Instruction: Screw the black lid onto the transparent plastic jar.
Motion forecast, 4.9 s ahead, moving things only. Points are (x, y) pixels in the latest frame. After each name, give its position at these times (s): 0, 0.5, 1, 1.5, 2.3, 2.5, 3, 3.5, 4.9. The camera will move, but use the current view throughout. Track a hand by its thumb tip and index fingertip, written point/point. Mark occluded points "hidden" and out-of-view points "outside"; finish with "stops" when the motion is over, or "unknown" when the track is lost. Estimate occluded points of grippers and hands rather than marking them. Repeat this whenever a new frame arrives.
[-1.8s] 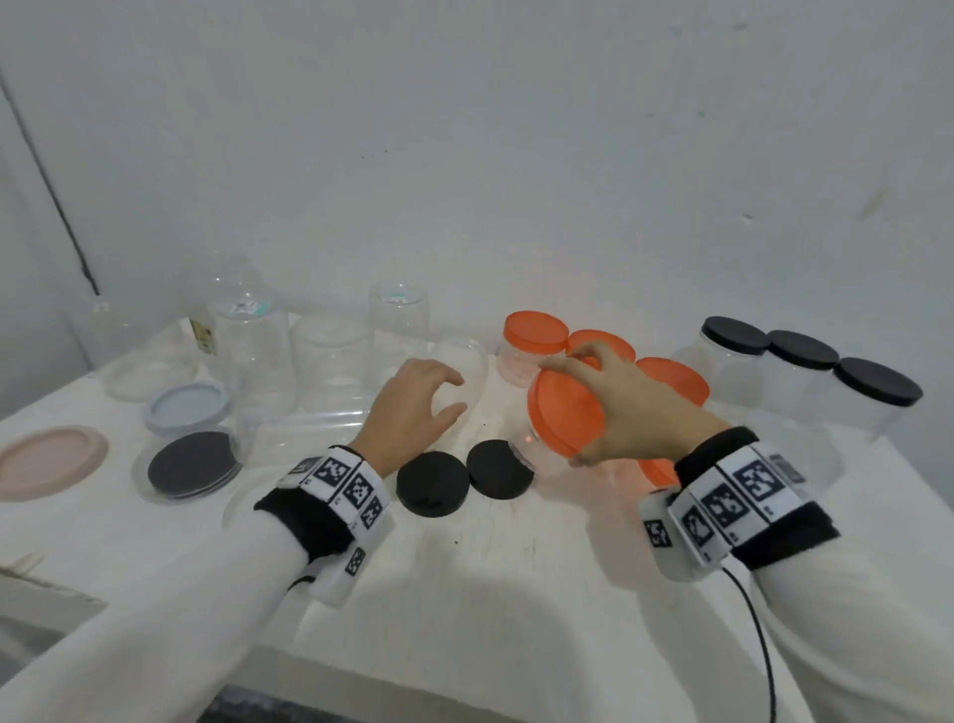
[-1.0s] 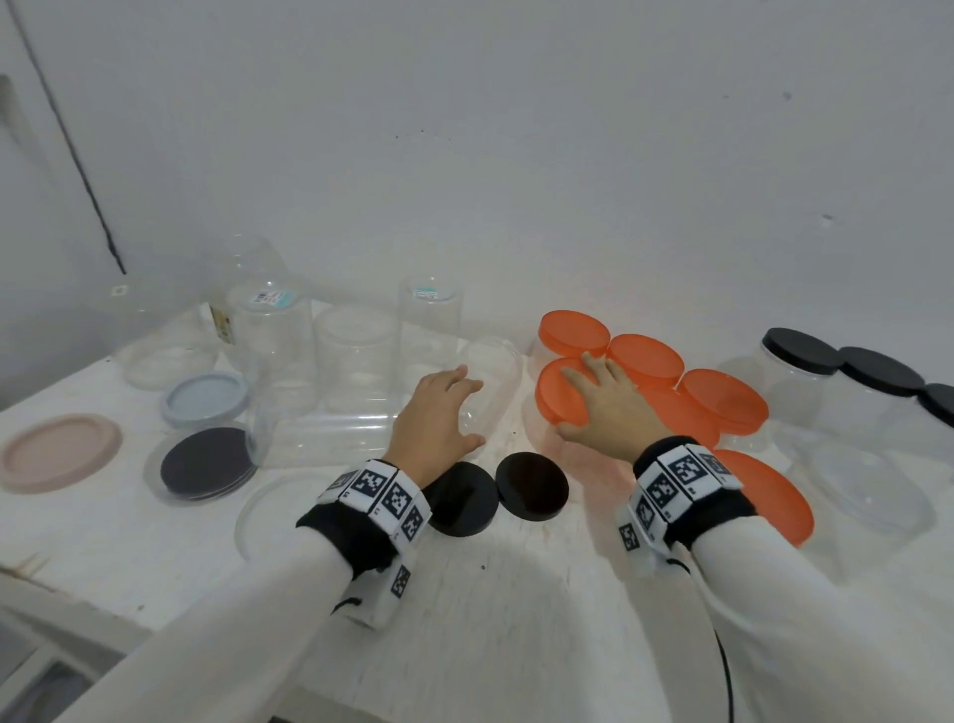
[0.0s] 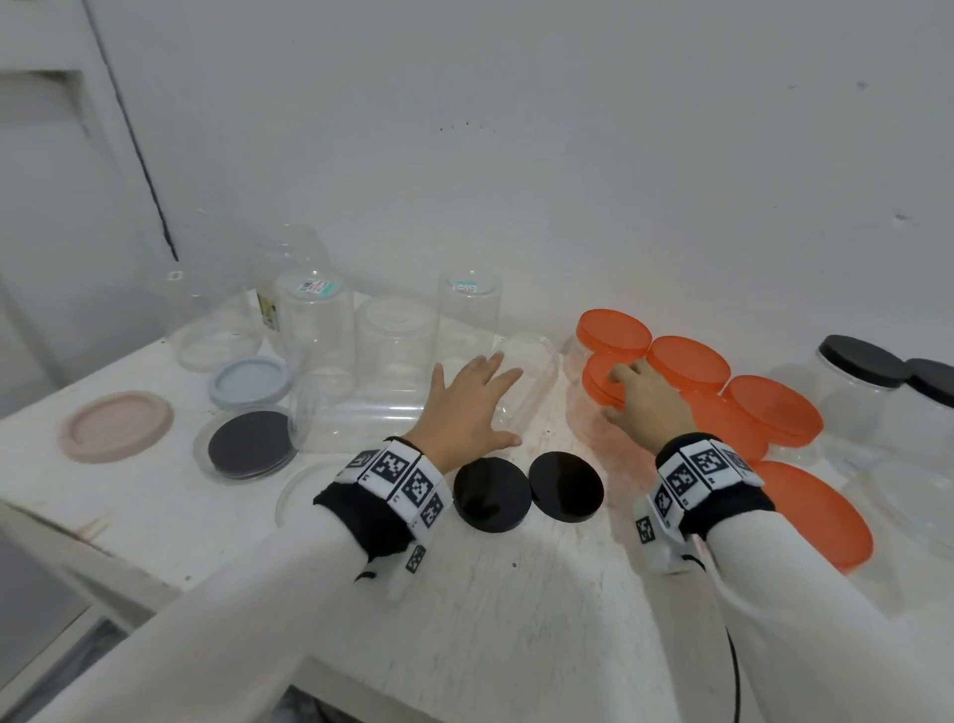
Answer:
tall clear plastic jar: (362, 419) (381, 426) (391, 407) (512, 373) (663, 498) (670, 524) (662, 531) (646, 525) (648, 539)
black screw lid: (492, 493) (492, 493) (492, 493) (492, 493) (492, 497) (501, 495) (498, 496) (552, 442) (673, 469)
left hand: (522, 435)/(520, 363) (410, 452)/(432, 372) (413, 424)/(434, 342) (535, 395)/(494, 275) (540, 495)/(560, 456) (509, 541)/(540, 476) (493, 540)/(532, 478) (576, 504)/(593, 415) (694, 578)/(645, 427)
right hand: (604, 406)/(611, 380) (605, 407)/(615, 386) (607, 400)/(618, 368) (543, 411)/(548, 337) (682, 526)/(686, 429) (690, 560)/(691, 461) (666, 569)/(680, 472) (657, 568)/(679, 476) (708, 523)/(697, 390)

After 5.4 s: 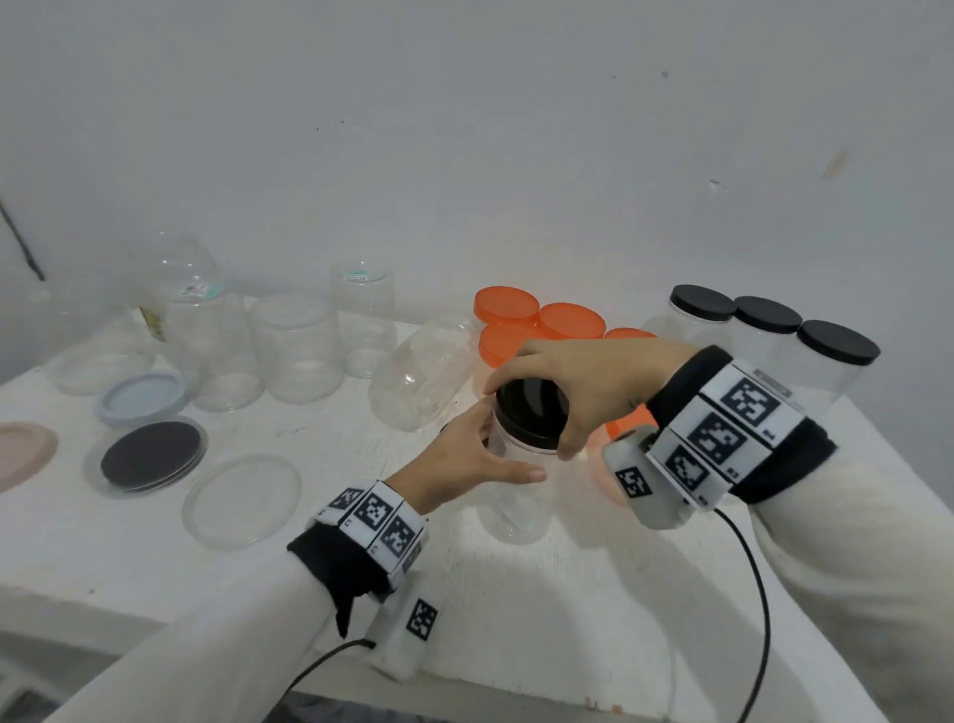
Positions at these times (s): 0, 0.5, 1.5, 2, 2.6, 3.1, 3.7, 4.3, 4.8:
tall clear plastic jar: (523, 471) (523, 474) (525, 475) (526, 479) (529, 481) (536, 482) (536, 482) (537, 486) (543, 487)
black screw lid: (535, 411) (532, 410) (540, 416) (540, 418) (543, 423) (552, 424) (550, 425) (553, 427) (559, 431)
left hand: (548, 472)/(530, 400) (539, 477)/(533, 406) (544, 477)/(537, 405) (540, 481)/(538, 415) (556, 481)/(537, 407) (561, 485)/(543, 409) (566, 486)/(543, 406) (567, 489)/(551, 412) (574, 492)/(552, 412)
right hand: (551, 455)/(481, 384) (548, 456)/(482, 389) (481, 422)/(538, 392) (527, 463)/(493, 393) (549, 475)/(492, 394) (495, 436)/(545, 397) (534, 470)/(505, 394) (555, 479)/(501, 402) (555, 482)/(505, 408)

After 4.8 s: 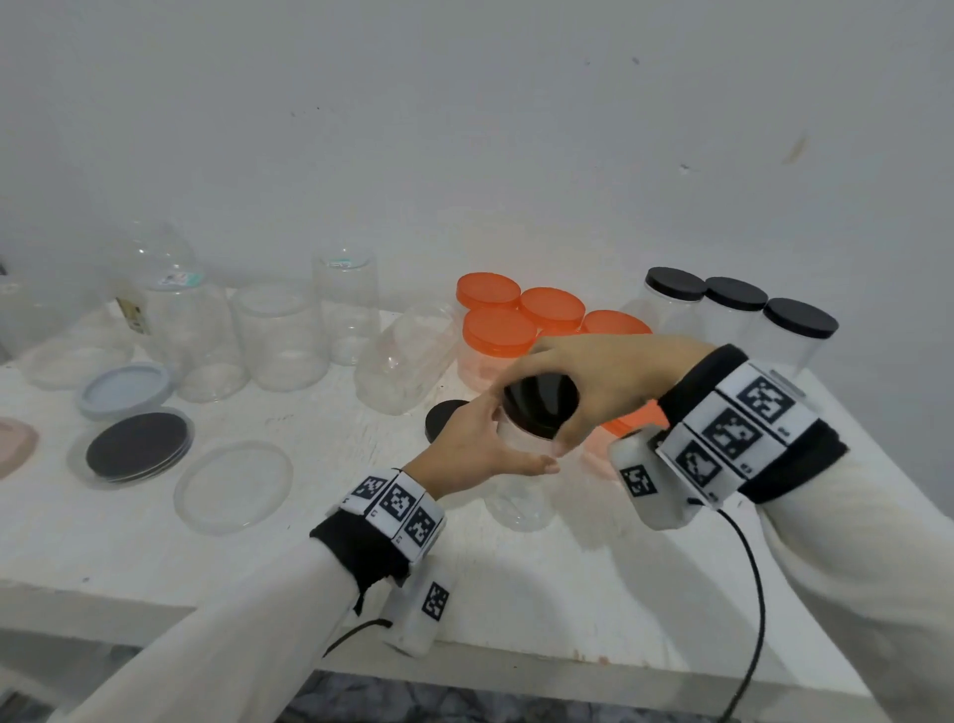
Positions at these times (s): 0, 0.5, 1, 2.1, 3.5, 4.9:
tall clear plastic jar: (529, 459) (529, 460) (536, 462) (633, 490) (760, 404) (772, 400)
black screw lid: (543, 401) (543, 400) (553, 402) (655, 435) (776, 355) (792, 355)
black screw lid: (446, 419) (446, 419) (446, 419) (446, 419) (446, 419) (463, 431)
left hand: (558, 462)/(535, 388) (562, 463)/(541, 392) (567, 464)/(547, 394) (643, 486)/(635, 427) (678, 418)/(650, 379) (489, 453)/(482, 405)
right hand: (540, 450)/(490, 384) (547, 451)/(495, 386) (534, 438)/(508, 375) (672, 480)/(617, 395) (793, 395)/(803, 346) (625, 446)/(602, 393)

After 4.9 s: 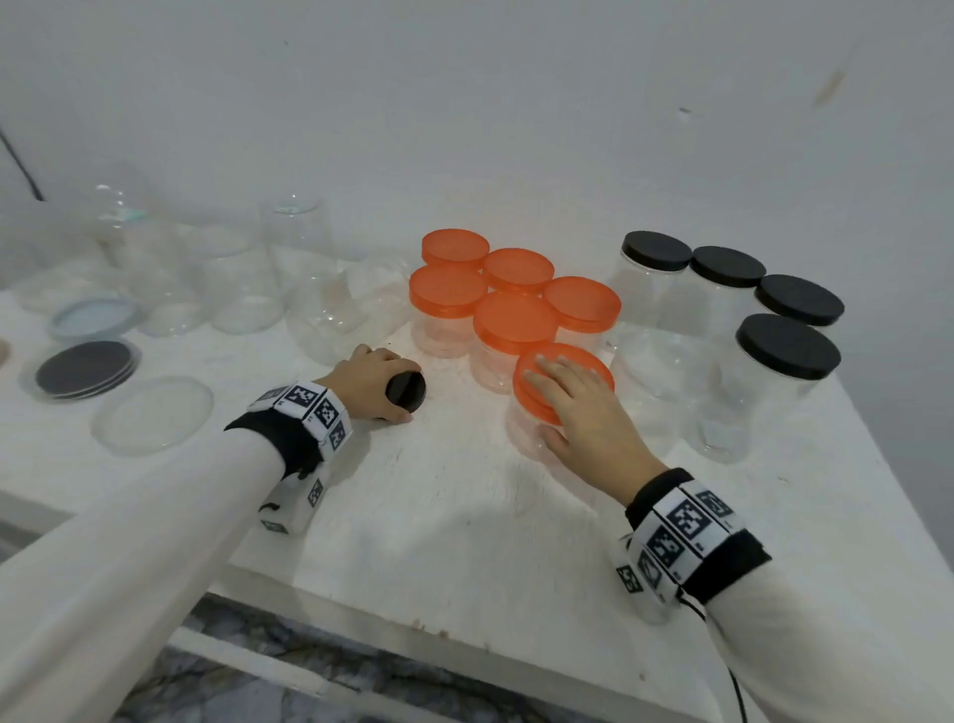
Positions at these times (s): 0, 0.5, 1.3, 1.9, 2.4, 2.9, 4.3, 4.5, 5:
black screw lid: (404, 391) (333, 373) (149, 229) (159, 223) (185, 199) (229, 200) (293, 249) (311, 267) (371, 296)
tall clear plastic jar: (300, 246) (300, 246) (300, 246) (292, 252) (318, 213) (372, 220) (406, 361) (410, 367) (406, 376)
left hand: (412, 414)/(419, 365) (366, 404)/(348, 337) (147, 249)/(155, 187) (149, 239)/(169, 181) (178, 221)/(194, 159) (224, 224)/(239, 160) (291, 278)/(305, 216) (306, 293)/(328, 236) (362, 320)/(395, 275)
right hand: (539, 422)/(523, 363) (504, 414)/(517, 372) (260, 237)/(270, 187) (274, 246)/(259, 181) (336, 239)/(324, 171) (351, 262)/(395, 208) (371, 415)/(413, 358) (373, 420)/(417, 360) (376, 402)/(419, 354)

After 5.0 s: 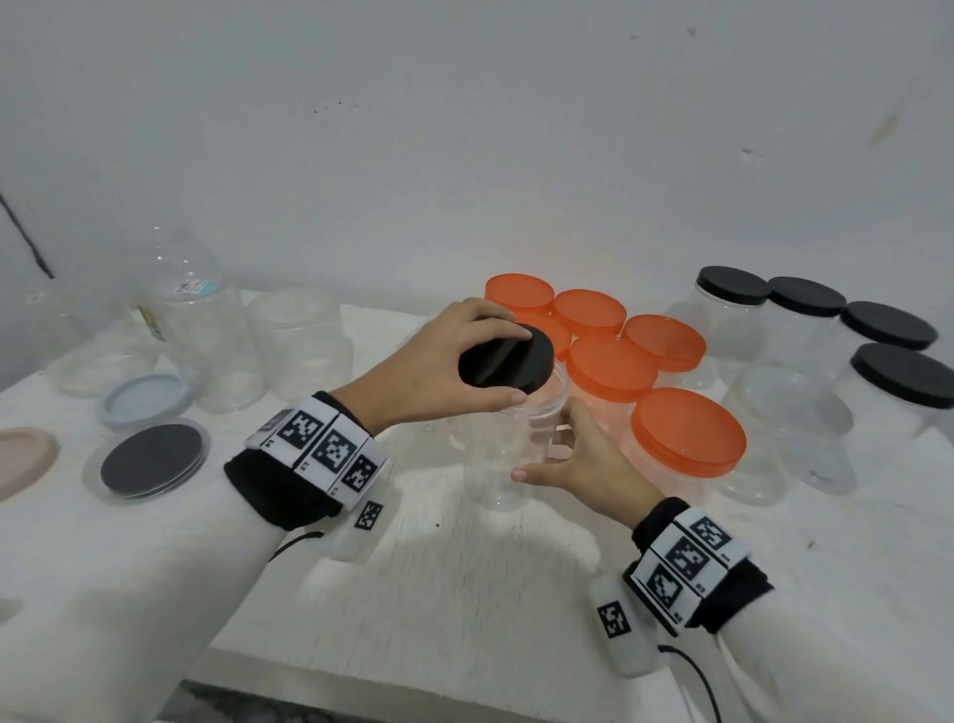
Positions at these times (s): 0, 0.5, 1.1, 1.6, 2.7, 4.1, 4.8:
black screw lid: (507, 361) (526, 375) (520, 373) (521, 374) (518, 373) (514, 379) (522, 380)
left hand: (520, 391)/(529, 336) (541, 407)/(552, 356) (534, 434)/(516, 356) (530, 433)/(520, 367) (531, 432)/(528, 362) (526, 435)/(531, 371) (538, 439)/(523, 366)
right hand: (507, 472)/(534, 413) (510, 474)/(535, 419) (511, 404)/(492, 319) (524, 406)/(466, 352) (526, 422)/(465, 357) (496, 422)/(463, 354) (487, 410)/(475, 356)

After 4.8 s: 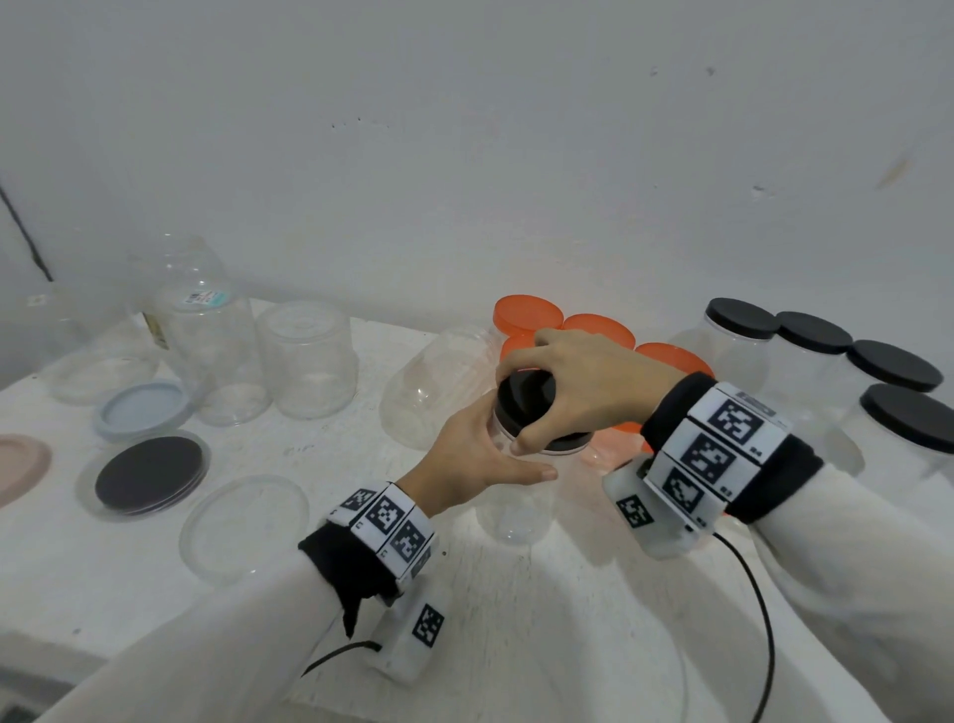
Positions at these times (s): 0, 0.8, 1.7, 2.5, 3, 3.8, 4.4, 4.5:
black screw lid: (541, 410) (539, 413) (545, 417) (547, 418) (544, 418) (584, 448) (878, 540) (929, 539)
tall clear plastic jar: (525, 474) (521, 479) (528, 483) (528, 483) (526, 485) (561, 514) (845, 608) (889, 606)
left hand: (555, 470)/(540, 394) (536, 475)/(540, 407) (552, 479)/(548, 406) (552, 482)/(546, 407) (550, 483)/(544, 411) (546, 505)/(551, 445) (734, 493)/(745, 469) (745, 495)/(750, 458)
right hand: (506, 440)/(493, 383) (517, 465)/(492, 395) (528, 474)/(504, 397) (510, 449)/(511, 388) (527, 471)/(492, 393) (577, 511)/(531, 404) (865, 611)/(805, 474) (905, 607)/(856, 473)

